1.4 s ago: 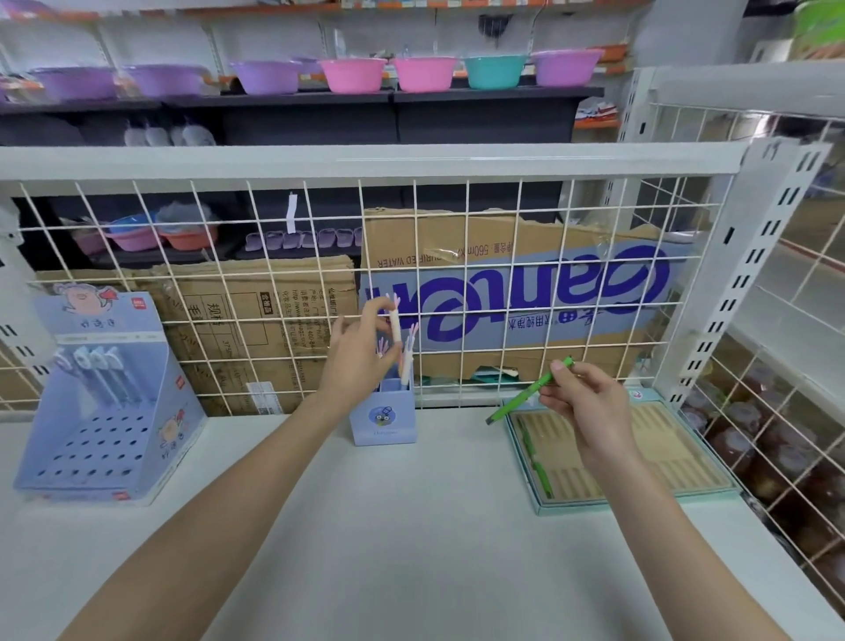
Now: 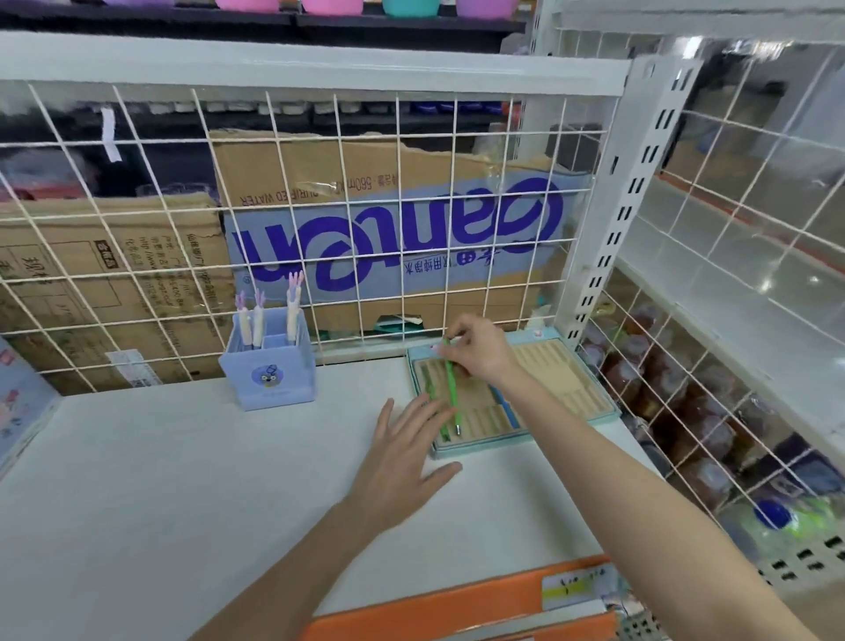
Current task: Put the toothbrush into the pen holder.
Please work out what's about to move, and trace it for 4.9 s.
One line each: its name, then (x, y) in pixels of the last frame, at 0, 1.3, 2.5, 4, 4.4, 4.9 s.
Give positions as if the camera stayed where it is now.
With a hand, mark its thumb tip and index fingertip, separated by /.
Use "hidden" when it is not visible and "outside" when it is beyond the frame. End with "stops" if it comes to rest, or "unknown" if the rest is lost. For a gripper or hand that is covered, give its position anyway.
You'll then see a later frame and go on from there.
left hand: (461, 455)/(453, 409) (460, 440)/(450, 425) (459, 443)/(453, 426) outside unknown
right hand: (435, 349)/(446, 342) (439, 368)/(433, 363) (449, 370)/(432, 368) outside outside outside

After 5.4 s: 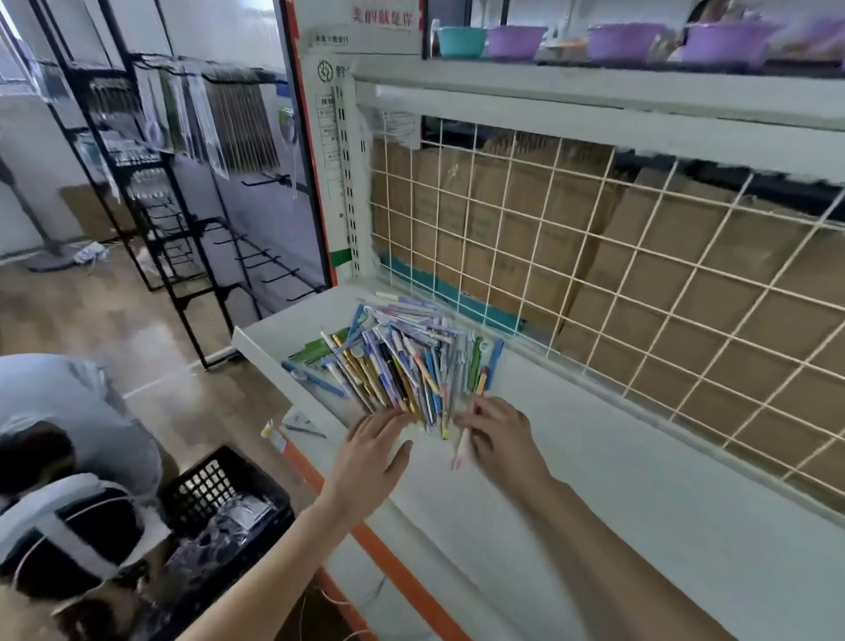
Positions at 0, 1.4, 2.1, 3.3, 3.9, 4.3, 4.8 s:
pink and white pen with bunny-ear cap: hidden (409, 370) (446, 391) hidden hidden hidden hidden
red pen: (481, 385) (480, 387) (492, 410) hidden hidden hidden hidden
left hand: (407, 441)/(416, 419) (414, 349)/(407, 339) (452, 376)/(456, 348) unknown
right hand: (477, 431)/(451, 417) (477, 405)/(481, 402) (486, 416)/(485, 414) unknown

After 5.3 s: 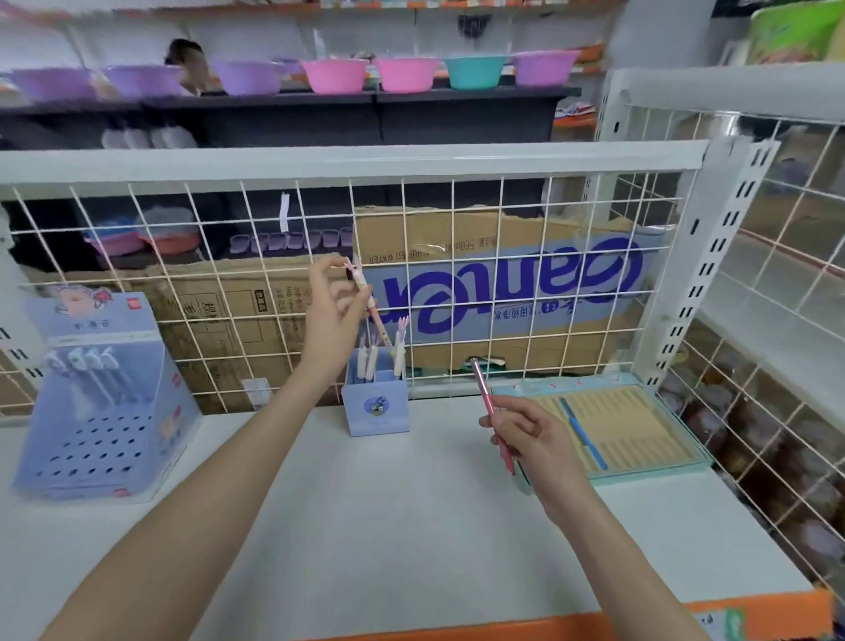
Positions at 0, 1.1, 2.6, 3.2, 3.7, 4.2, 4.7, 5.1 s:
red pen: (492, 416) (479, 425) (692, 413) (685, 420) (681, 420) stops
left hand: (365, 289)/(346, 262) (438, 367)/(435, 343) (678, 478)/(663, 447) (670, 472)/(655, 446) stops
right hand: (494, 420)/(488, 401) (486, 426)/(482, 411) (655, 407)/(648, 397) (653, 393)/(634, 383) (629, 398)/(621, 379) (629, 400)/(613, 377) (624, 398)/(619, 381) (629, 401)/(622, 385)

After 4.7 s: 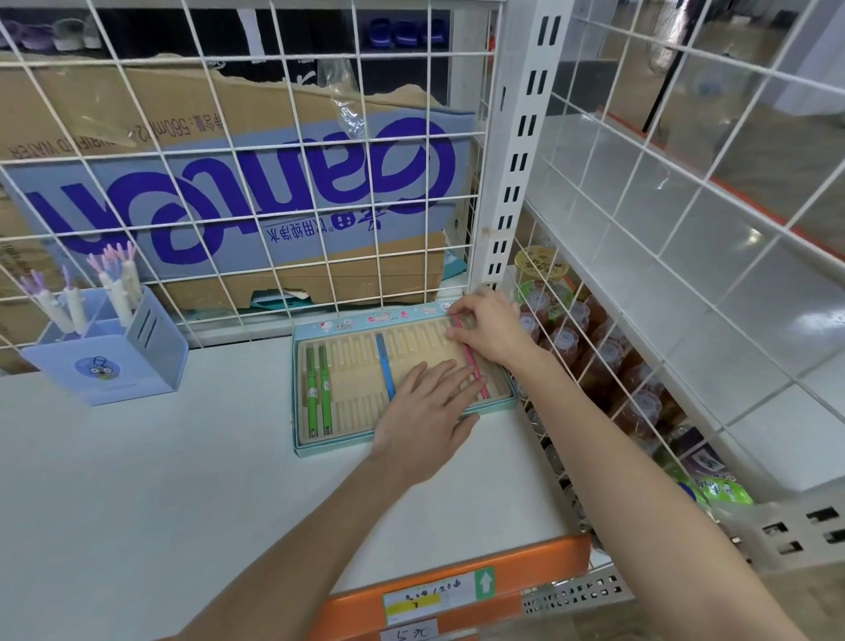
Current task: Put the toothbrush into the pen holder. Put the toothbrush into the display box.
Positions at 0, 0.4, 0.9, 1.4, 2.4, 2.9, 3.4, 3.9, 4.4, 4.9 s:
red pen: (471, 357) (471, 359) (471, 359) (473, 360) (433, 387) (407, 405) hidden hidden hidden hidden
left hand: (471, 410)/(469, 382) (471, 411)/(469, 383) (472, 410)/(468, 382) (473, 410)/(467, 382) (400, 393)/(405, 363) outside outside unknown
right hand: (446, 328)/(448, 308) (453, 330)/(451, 312) (448, 334)/(451, 316) (452, 342)/(451, 317) (438, 323)/(434, 303) outside outside outside outside outside

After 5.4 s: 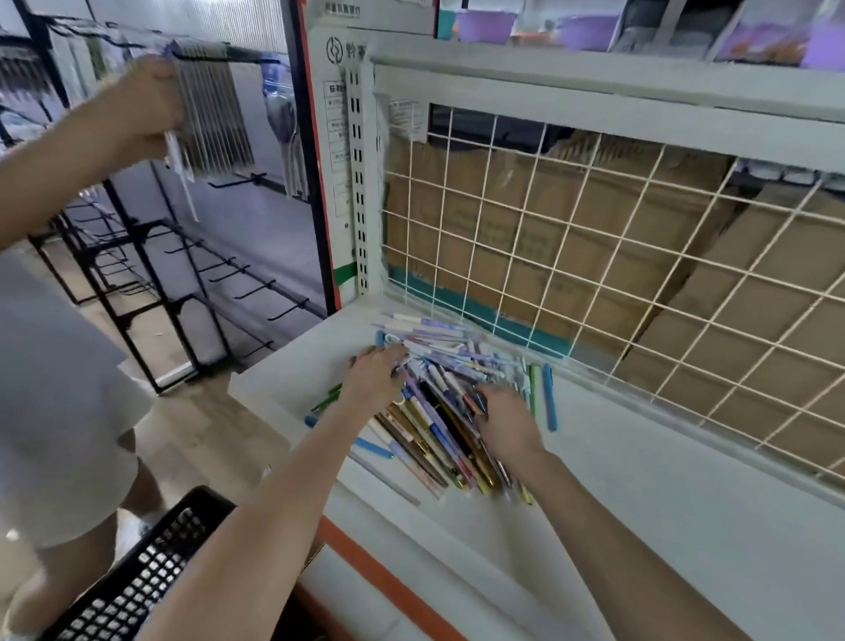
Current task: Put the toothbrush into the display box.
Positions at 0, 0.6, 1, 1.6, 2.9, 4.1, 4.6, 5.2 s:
thin white pen with oval head: hidden hidden (448, 366) (628, 424) outside outside outside outside
pink and white pen with bunny-ear cap: hidden (470, 405) (510, 426) (737, 456) outside outside outside outside
left hand: (399, 366)/(405, 345) (429, 358)/(420, 356) (433, 315)/(429, 317) (642, 399)/(644, 350) outside outside outside outside
right hand: (486, 416)/(474, 388) (480, 409)/(469, 402) (502, 421)/(493, 417) (730, 469)/(720, 454) outside outside outside outside

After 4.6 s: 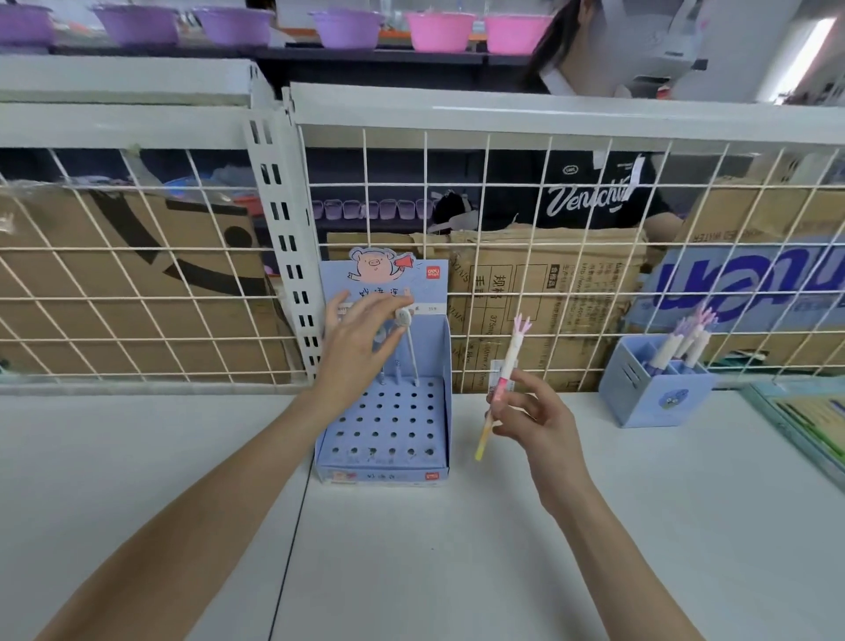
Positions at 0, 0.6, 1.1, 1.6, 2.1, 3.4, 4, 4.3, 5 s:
thin white pen with oval head: (411, 346) (408, 345) (412, 348) (413, 347) (415, 351) (449, 351) stops
pink and white pen with bunny-ear cap: (502, 389) (505, 385) (501, 383) (504, 386) (508, 392) (737, 382) (760, 296) (710, 328) (682, 340)
left hand: (403, 323)/(407, 297) (399, 320)/(404, 294) (412, 325)/(414, 307) (416, 326)/(411, 310) (414, 335)/(409, 319) (731, 451)/(741, 442) (661, 431)/(682, 374) (650, 440)/(680, 374) (649, 440)/(683, 369)
right hand: (494, 410)/(499, 373) (497, 407)/(503, 370) (493, 407)/(499, 368) (498, 410)/(502, 372) (501, 416)/(505, 377) (753, 365)/(744, 349) (775, 262)/(805, 229) (718, 303)/(729, 272) (702, 338)/(696, 302)

